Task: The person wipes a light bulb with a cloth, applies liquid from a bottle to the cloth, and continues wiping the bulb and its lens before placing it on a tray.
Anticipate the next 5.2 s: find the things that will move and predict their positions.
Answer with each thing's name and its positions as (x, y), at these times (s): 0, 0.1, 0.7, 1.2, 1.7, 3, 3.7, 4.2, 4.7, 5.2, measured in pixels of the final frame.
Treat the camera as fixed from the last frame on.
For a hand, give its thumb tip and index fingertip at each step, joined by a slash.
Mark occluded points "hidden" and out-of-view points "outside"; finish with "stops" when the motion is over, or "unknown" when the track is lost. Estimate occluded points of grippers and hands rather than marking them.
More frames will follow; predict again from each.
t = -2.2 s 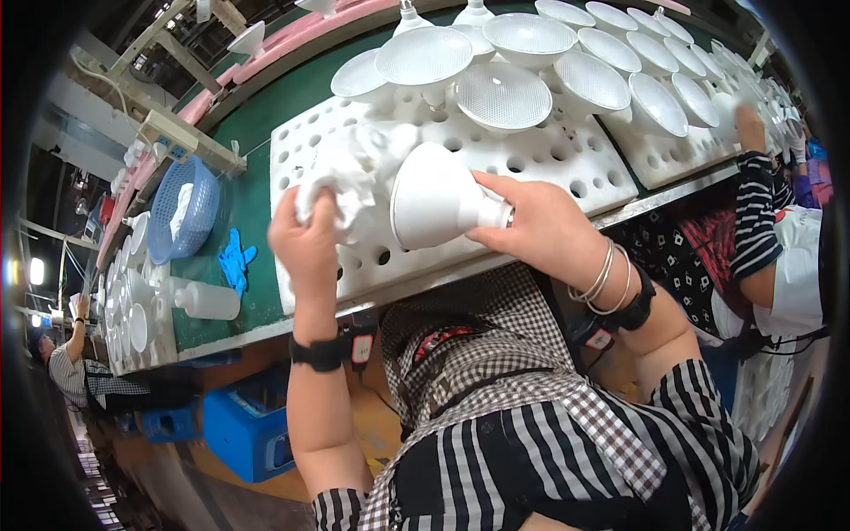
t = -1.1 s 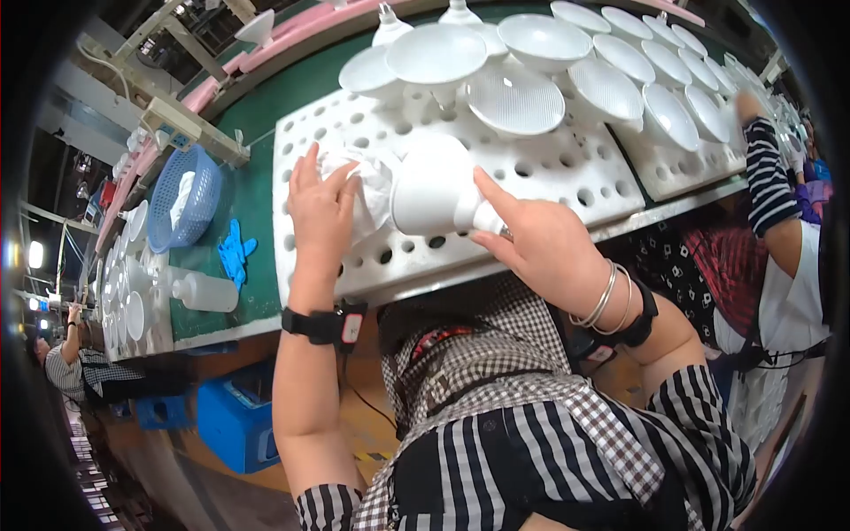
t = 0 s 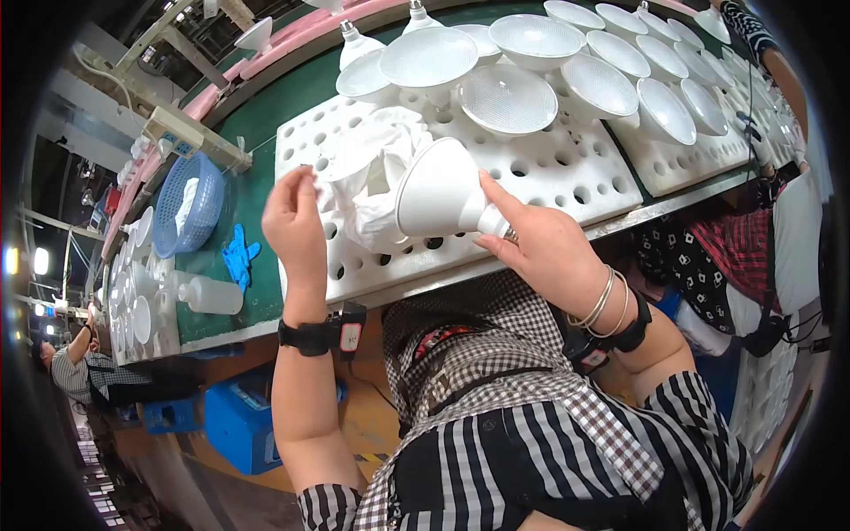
white reflector light bulb: (444, 192) (442, 192) (429, 184) (420, 163) (414, 167) (369, 238) (375, 231) (366, 243) (378, 233) (379, 231)
white wiping cloth: (368, 183) (371, 179) (321, 189) stops
white rectangular sponge: hidden hidden hidden (351, 178) (272, 264) (307, 233) (321, 225) (305, 232) (321, 236) (324, 227)
left hand: (311, 180)/(309, 168) (330, 198)/(333, 188) (415, 157)/(398, 137) (362, 201)/(328, 168) (252, 263)/(245, 231) (328, 255)/(328, 223) (341, 244)/(350, 220) (300, 247)/(301, 223) (336, 252)/(325, 219) (335, 247)/(323, 213)
right hand: (486, 242)/(488, 175) (485, 243)/(488, 176) (475, 231)/(476, 168) (455, 198)/(452, 142) (452, 201)/(449, 152) (412, 287)/(396, 234) (416, 283)/(394, 231) (421, 297)/(395, 249) (414, 275)/(416, 212) (413, 279)/(413, 213)

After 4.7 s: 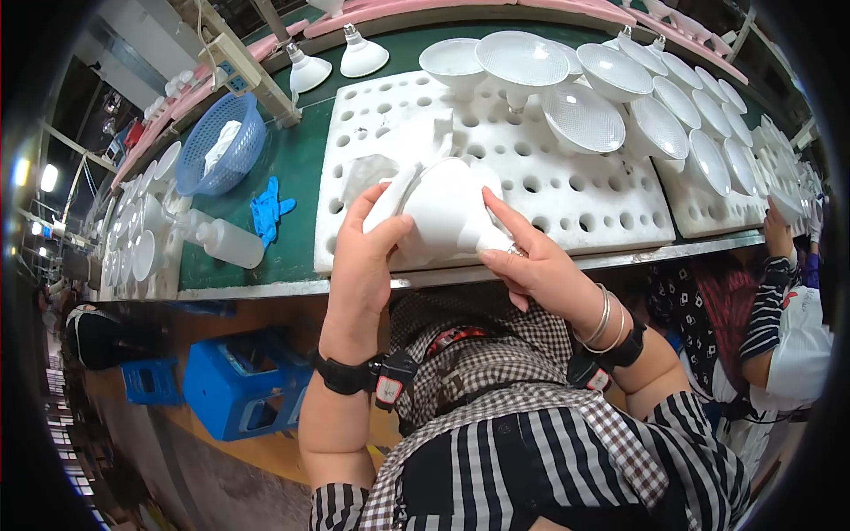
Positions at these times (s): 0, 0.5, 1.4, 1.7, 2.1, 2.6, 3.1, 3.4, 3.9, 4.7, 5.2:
left hand: (408, 218)/(396, 184) (405, 213)/(392, 178) (403, 218)/(389, 185) (397, 220)/(388, 187) (395, 225)/(388, 189) (382, 214)/(378, 185) (410, 204)/(389, 186) (396, 206)/(379, 188) (412, 223)/(409, 186) (381, 217)/(379, 176) (400, 203)/(410, 171)
right hand: (484, 258)/(488, 200) (481, 262)/(485, 199) (477, 261)/(484, 200) (476, 261)/(483, 201) (477, 260)/(484, 202) (475, 253)/(480, 198) (471, 268)/(478, 200) (474, 264)/(481, 200) (473, 242)/(479, 191) (487, 228)/(483, 195) (491, 229)/(490, 194)

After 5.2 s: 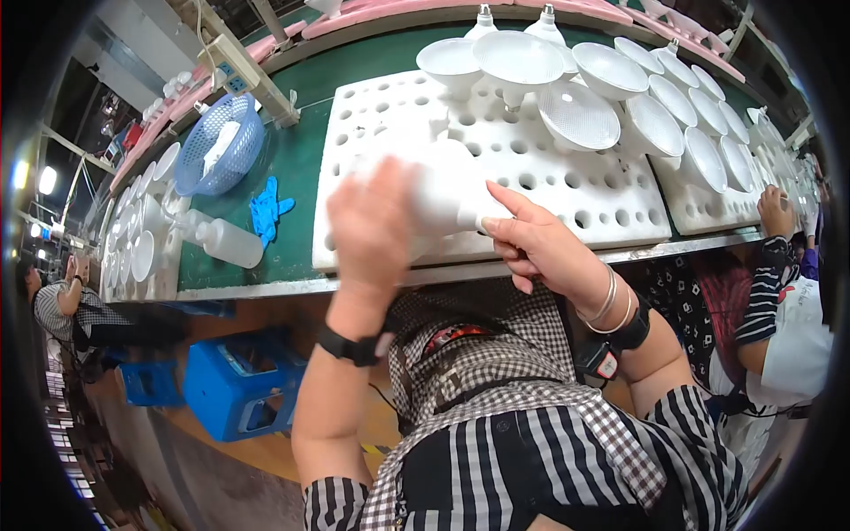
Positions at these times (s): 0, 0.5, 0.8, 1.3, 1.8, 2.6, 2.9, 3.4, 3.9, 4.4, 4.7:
white reflector light bulb: (442, 198) (441, 205) (442, 204) (435, 204) (454, 214) (453, 197) (456, 198) (453, 198) (487, 181) (498, 150) (455, 143)
white rectangular sponge: hidden (340, 171) (389, 180) (382, 176) (384, 189) (367, 179) (404, 173) (432, 181) (360, 180) (364, 195) (404, 201)
left hand: (398, 201)/(408, 170) (348, 189)/(346, 156) (395, 199)/(388, 164) (380, 201)/(387, 168) (404, 217)/(410, 183) (366, 196)/(355, 165) (412, 193)/(418, 162) (440, 219)/(465, 198) (335, 175)/(349, 165) (334, 200)/(348, 182) (353, 217)/(354, 200)
right hand: (488, 225)/(487, 192) (486, 240)/(483, 199) (481, 240)/(491, 199) (484, 236)/(505, 221) (517, 202)/(522, 203) (508, 207)/(508, 192) (492, 241)/(495, 199) (481, 261)/(486, 223) (527, 215)/(522, 202) (472, 210)/(475, 206) (431, 201)/(435, 188)

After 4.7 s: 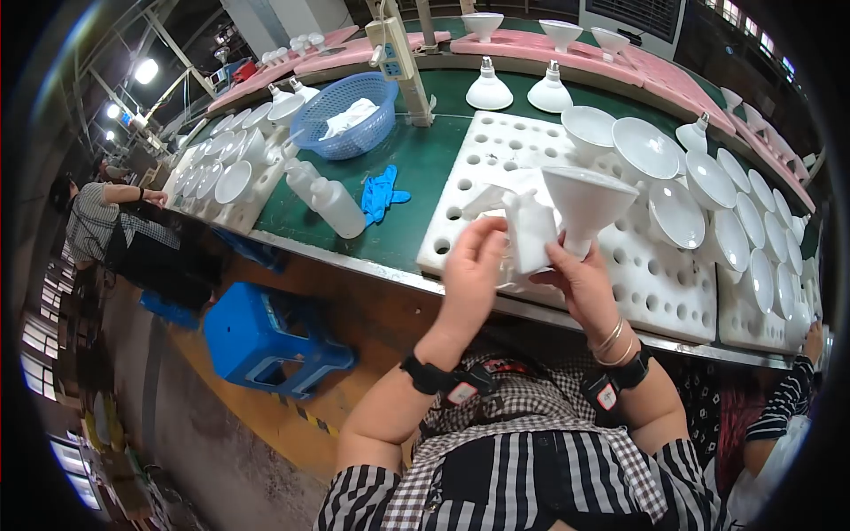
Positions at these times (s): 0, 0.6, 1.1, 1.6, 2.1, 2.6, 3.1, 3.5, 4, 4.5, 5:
white reflector light bulb: (586, 204) (591, 203) (592, 204) (592, 207) (590, 207) (589, 209) (568, 236) (571, 235) (577, 226) (571, 235) (569, 242)
white rectangular sponge: (531, 236) (543, 230) (544, 233) (543, 232) (543, 229) (538, 250) (531, 206) (529, 194) (545, 192) (515, 208) (552, 210)
translucent plastic squeeze bottle: (337, 208) (335, 205) (500, 316) (500, 303) (377, 221) stops
left hand: (487, 233)/(490, 218) (355, 204)/(321, 199) (506, 342)/(516, 299) (505, 315)/(507, 285) (392, 229)/(364, 200) (527, 252)/(515, 234) (529, 228)/(542, 195) (529, 195)/(527, 173) (547, 207)/(557, 181) (510, 224)/(507, 200) (554, 229)/(567, 215)
right hand: (552, 245)/(556, 235) (563, 237)/(565, 233) (562, 239)/(566, 235) (562, 241)/(565, 238) (563, 242)/(564, 237) (565, 255)/(563, 256) (562, 290)/(562, 304) (575, 284)/(581, 302) (590, 274)/(610, 235) (590, 281)/(601, 238) (578, 293)/(589, 250)

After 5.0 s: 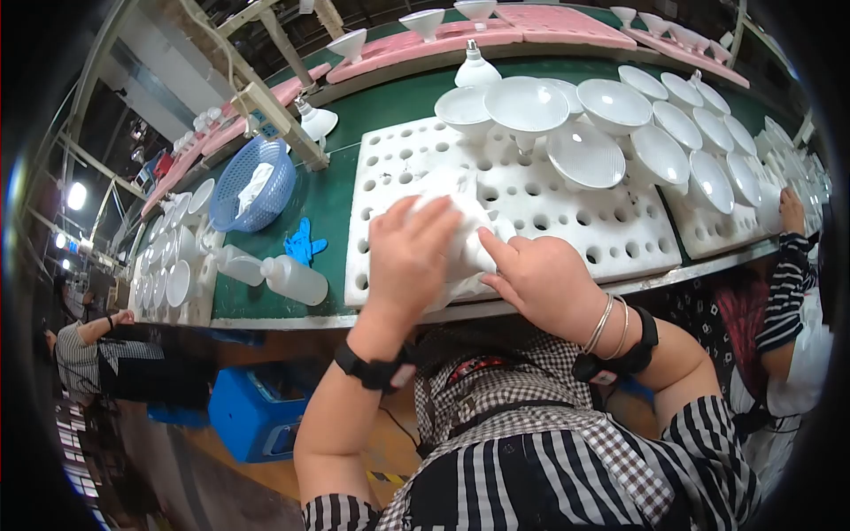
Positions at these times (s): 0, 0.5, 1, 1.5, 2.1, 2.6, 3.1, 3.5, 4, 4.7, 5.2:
white reflector light bulb: (462, 239) (470, 253) (465, 241) (461, 240) (474, 255) (468, 245) (471, 223) (485, 216) (478, 222) (472, 214) (476, 220)
white rectangular sponge: (433, 215) (432, 217) (424, 266) (429, 214) (437, 230) (444, 245) hidden hidden hidden hidden (395, 222)
left hand: (442, 233)/(450, 213) (439, 219)/(445, 205) (443, 300)/(446, 273) (423, 225)/(428, 205) (462, 277)/(471, 246) (462, 269)/(472, 242) (444, 262)/(458, 231) (463, 254)/(477, 225) (439, 226)/(445, 199) (421, 246)/(431, 216) (395, 231)/(389, 209)
right hand: (490, 285)/(486, 239) (503, 263)/(490, 229) (506, 225)/(499, 221) (499, 251)/(496, 219) (513, 259)/(506, 255) (501, 269)/(502, 239) (512, 238)/(517, 220) (531, 226)/(524, 226) (511, 253)/(512, 220) (516, 225)/(512, 210) (538, 219)/(513, 217)

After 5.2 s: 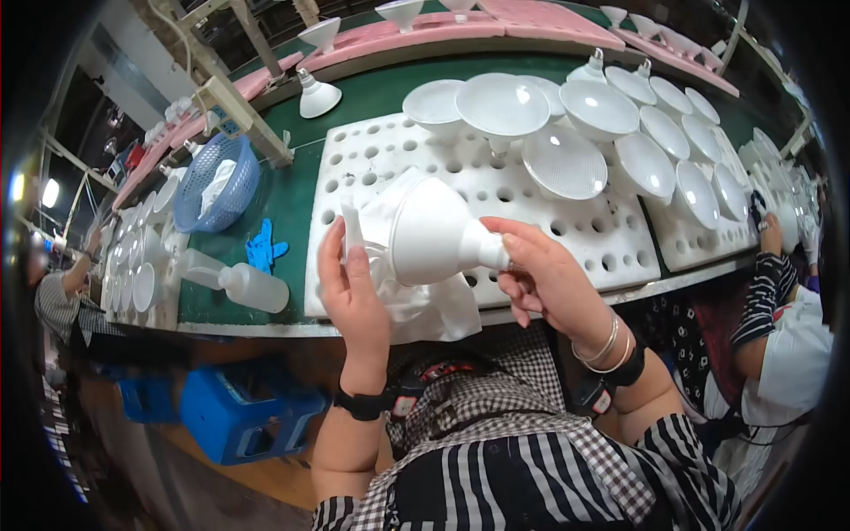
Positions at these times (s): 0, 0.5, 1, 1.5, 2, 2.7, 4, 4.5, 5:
white reflector light bulb: (440, 235) (429, 254) (423, 238) (443, 278) (446, 316) (458, 259) (471, 253) stops
white wiping cloth: (422, 295) (422, 295) (422, 295) (422, 295) (422, 295) (422, 295) (390, 252) (439, 228) (397, 216)
white rectangular sponge: (352, 235) (364, 248) (378, 262) (393, 278) (424, 266) (386, 274) (320, 229) (320, 229) hidden
left hand: (351, 246)/(346, 220) (408, 253)/(421, 229) (361, 267)/(365, 239) (403, 303)/(400, 271) (398, 270)/(410, 245) (381, 296)/(360, 252) (415, 310)/(391, 265) (454, 271)/(456, 231) (376, 213)/(384, 213)
right hand: (508, 238)/(481, 230) (465, 269)/(460, 244) (474, 250)/(470, 234) (465, 322)/(461, 311) (489, 306)/(465, 285) (448, 309)/(451, 282) (479, 301)/(467, 303) (480, 311)/(476, 312) (481, 328)/(466, 314)

